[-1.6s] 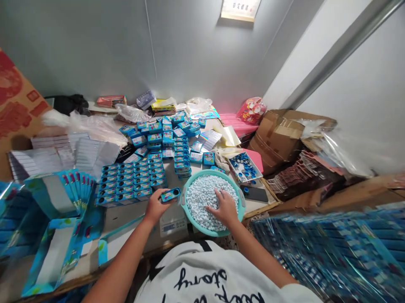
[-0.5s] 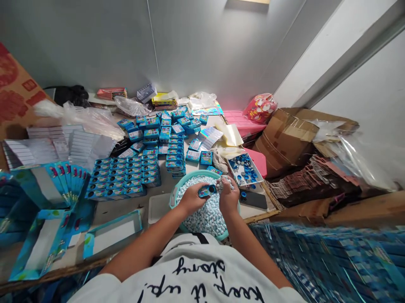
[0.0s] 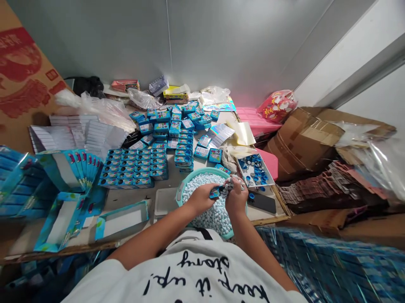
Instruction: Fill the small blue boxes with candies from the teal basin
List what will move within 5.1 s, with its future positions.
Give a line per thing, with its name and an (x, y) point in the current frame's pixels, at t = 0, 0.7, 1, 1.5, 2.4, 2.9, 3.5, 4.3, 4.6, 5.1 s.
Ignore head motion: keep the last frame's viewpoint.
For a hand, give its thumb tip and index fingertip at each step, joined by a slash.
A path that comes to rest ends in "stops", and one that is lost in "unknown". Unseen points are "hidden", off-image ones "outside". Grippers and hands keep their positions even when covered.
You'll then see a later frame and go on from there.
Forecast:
small blue candy box: (217, 192) (219, 193) (217, 193) (218, 192) (215, 189) (216, 193) (220, 187) (191, 182) (163, 190) (162, 198)
handful of pale blue candies: (232, 184) (229, 185) (229, 187) (224, 188) (222, 188) hidden hidden hidden hidden hidden
left hand: (218, 199)/(223, 186) (218, 198)/(225, 187) (219, 199)/(224, 187) (219, 200)/(223, 188) (219, 190)/(221, 185) (221, 195)/(222, 191) (223, 194)/(226, 188) (190, 187)/(190, 171) (160, 195)/(164, 183) (163, 204)/(166, 189)
right hand: (234, 177)/(232, 177) (233, 178)/(231, 179) (235, 179)/(232, 180) (234, 182)/(227, 186) (226, 187)/(226, 181) (224, 190)/(222, 190) (225, 195)/(221, 189) (223, 200)/(221, 188) (209, 213)/(205, 200) (210, 207)/(206, 209)

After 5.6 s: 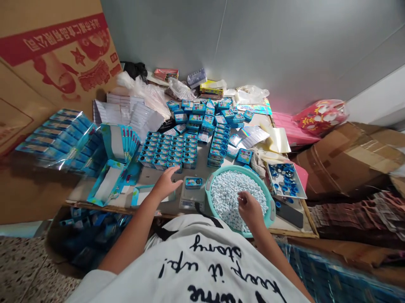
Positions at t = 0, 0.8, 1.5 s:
small blue candy box: (194, 182) (194, 182) (225, 176)
left hand: (182, 180)/(181, 168) (184, 188)/(183, 173) (223, 189)/(232, 187)
right hand: (240, 198)/(237, 196) (239, 199)/(238, 192) (238, 185)/(236, 184)

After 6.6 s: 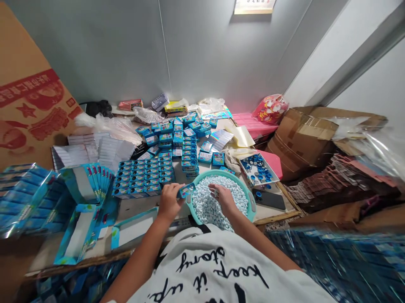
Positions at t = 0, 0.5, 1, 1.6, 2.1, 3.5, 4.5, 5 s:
small blue candy box: (186, 191) (172, 199) (173, 199) (173, 199) (173, 199) hidden (121, 217) (119, 219)
left hand: (183, 195)/(185, 185) (174, 206)/(167, 191) (154, 211)/(150, 208) (155, 228)/(159, 218) (154, 220)/(155, 211) unknown
right hand: (213, 185)/(210, 185) (213, 199)/(209, 198) (216, 205)/(211, 200) (216, 205)/(212, 200) (217, 202)/(214, 202) (207, 196)/(206, 196) (202, 198)/(202, 198) (204, 199)/(204, 200)

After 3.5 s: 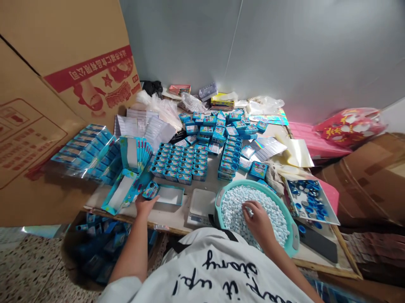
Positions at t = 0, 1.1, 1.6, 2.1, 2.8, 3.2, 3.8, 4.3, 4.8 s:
small blue candy box: hidden hidden hidden hidden hidden (198, 175) (209, 183) (208, 196) (208, 196)
right hand: (244, 208)/(241, 207) (238, 207)/(236, 207) (239, 209)/(237, 209) (247, 213)/(245, 209) (266, 223)/(262, 216) (258, 225)/(253, 218) (261, 227)/(256, 221) (252, 226)/(247, 221) (252, 225)/(247, 220)

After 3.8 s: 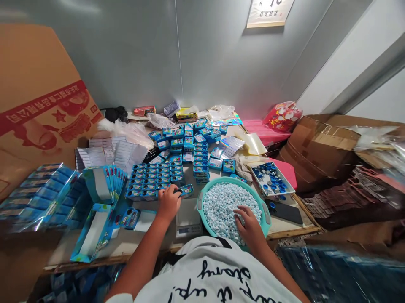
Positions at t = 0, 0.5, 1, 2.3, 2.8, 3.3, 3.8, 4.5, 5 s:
small blue candy box: (185, 191) (187, 204) (187, 204) (218, 195) (203, 198) (184, 209) (185, 209) (184, 210) (190, 194)
left hand: (179, 198)/(182, 196) (176, 205)/(174, 198) (165, 211)/(165, 207) (213, 203)/(224, 201) (195, 203)/(197, 194) (184, 215)/(169, 197) (160, 221)/(147, 212) (166, 231)/(159, 220) (193, 203)/(200, 195)
right hand: (237, 217)/(233, 212) (231, 218)/(227, 215) (231, 217)/(227, 215) (226, 197)/(224, 194) (228, 198)/(224, 195) (234, 211)/(232, 204) (230, 215)/(225, 208) (188, 206)/(183, 198) (204, 199)/(201, 201)

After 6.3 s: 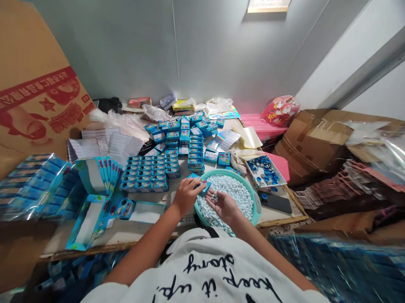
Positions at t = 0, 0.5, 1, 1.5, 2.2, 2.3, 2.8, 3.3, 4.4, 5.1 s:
small blue candy box: (201, 185) (179, 196) stops
left hand: (196, 191)/(207, 185) (179, 204)/(176, 188) (156, 210)/(156, 205) (144, 222)/(146, 219) (143, 232)/(142, 227) (144, 231)/(144, 227) (134, 234)/(123, 235) stops
right hand: (214, 193)/(212, 191) (224, 194)/(221, 187) (229, 209)/(226, 202) (220, 213)/(217, 210) (206, 205)/(204, 209) (191, 200)/(188, 204) (183, 195)/(180, 197) (207, 208)/(205, 210) (178, 199)/(178, 198) (206, 204)/(206, 204)

